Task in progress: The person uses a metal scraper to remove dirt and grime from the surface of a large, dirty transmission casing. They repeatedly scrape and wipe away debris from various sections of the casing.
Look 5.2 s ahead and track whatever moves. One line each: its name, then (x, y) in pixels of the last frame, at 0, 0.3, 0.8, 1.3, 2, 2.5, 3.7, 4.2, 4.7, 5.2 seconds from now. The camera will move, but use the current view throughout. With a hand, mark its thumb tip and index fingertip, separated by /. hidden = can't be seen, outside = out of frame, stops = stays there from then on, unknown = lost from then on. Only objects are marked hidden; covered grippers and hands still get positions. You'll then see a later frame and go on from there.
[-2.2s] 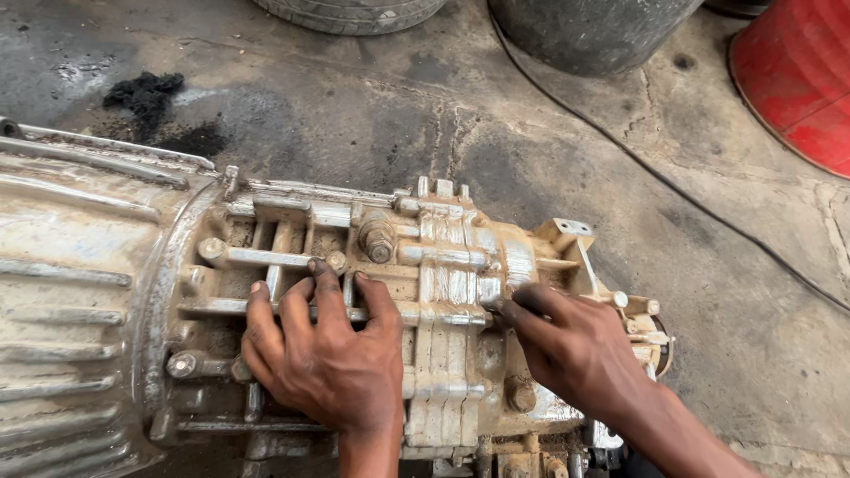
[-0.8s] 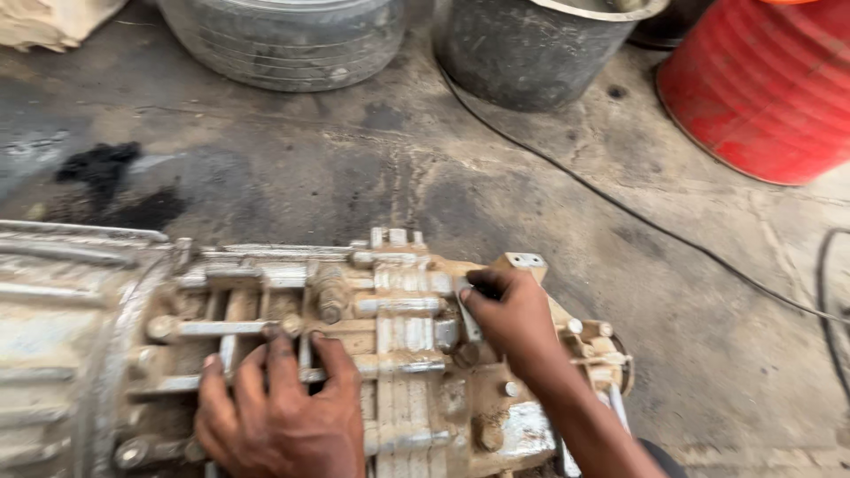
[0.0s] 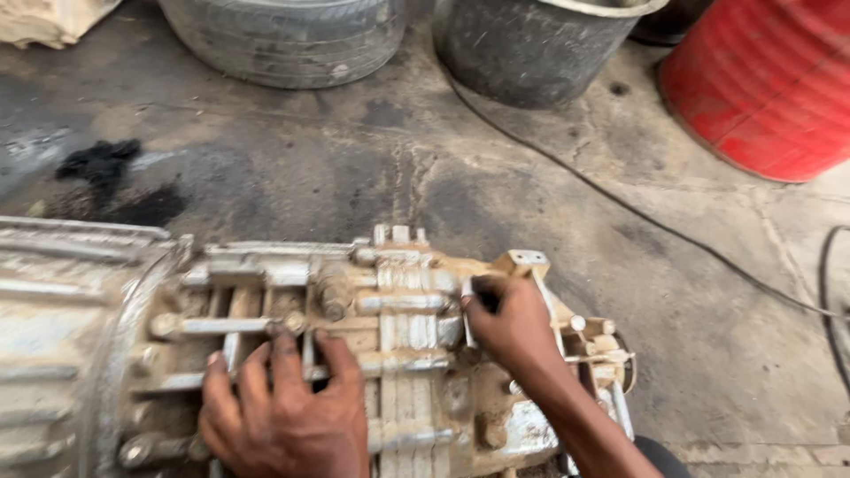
flat metal scraper blade: (469, 313) (480, 320) (478, 322) (449, 275) hidden hidden hidden (462, 267) (470, 278) (510, 316)
right hand: (473, 299)/(478, 279) (477, 311)/(478, 297) (474, 310)/(473, 294) (467, 282)/(460, 272) (479, 291)/(450, 281) (490, 275)/(459, 269) (486, 291)/(460, 277) (482, 281)/(463, 266) (479, 280)/(469, 273) (512, 293)/(509, 281)

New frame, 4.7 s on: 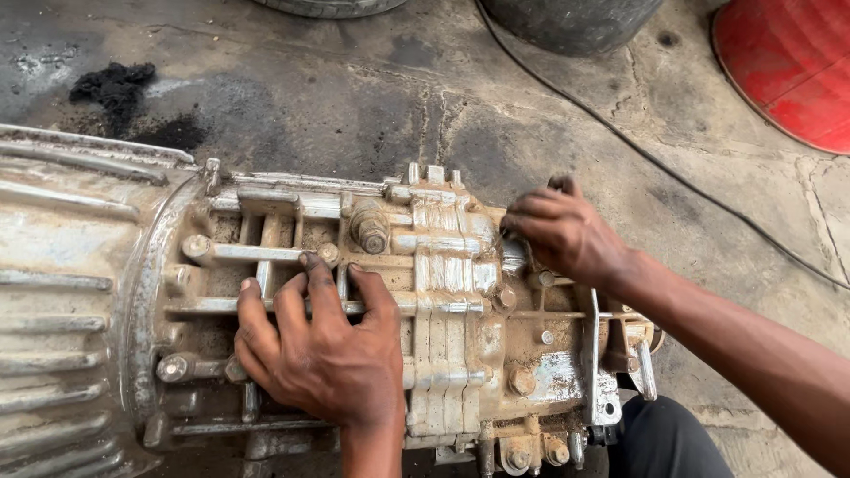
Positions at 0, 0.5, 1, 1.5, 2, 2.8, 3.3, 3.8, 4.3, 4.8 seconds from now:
flat metal scraper blade: (507, 232) (550, 272) (531, 259) (532, 203) (498, 242) (502, 206) (513, 224) (499, 235) (594, 247) (539, 280)
left hand: (350, 268)/(320, 273) (361, 271)/(320, 269) (364, 274)/(310, 270) (362, 274)/(320, 273) (357, 269)/(311, 263) (360, 273)/(311, 266) (363, 272)/(316, 265) (358, 271)/(314, 267) (361, 277)/(315, 275) (360, 286)/(309, 284)
right hand: (516, 235)/(507, 228) (555, 248)/(550, 237) (538, 241)/(533, 228) (532, 232)/(526, 228) (517, 248)/(511, 234) (517, 241)/(518, 228) (519, 242)/(521, 226) (520, 260)/(520, 248) (584, 288)/(579, 277) (546, 288)/(551, 260)

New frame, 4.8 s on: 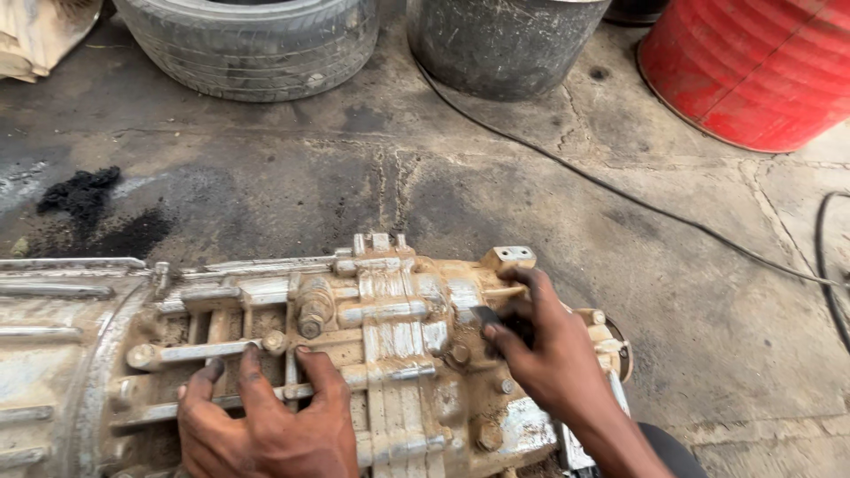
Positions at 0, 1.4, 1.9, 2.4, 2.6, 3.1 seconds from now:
flat metal scraper blade: (489, 320) (440, 287) (443, 316) (441, 299) (449, 303) (459, 295)
left hand: (303, 358)/(252, 365) (297, 348)/(263, 355) stops
right hand: (495, 327)/(499, 298) (465, 293)/(465, 297) (451, 308)/(457, 316) (455, 311)/(455, 309) (461, 309)/(461, 309) (465, 306)/(461, 291)

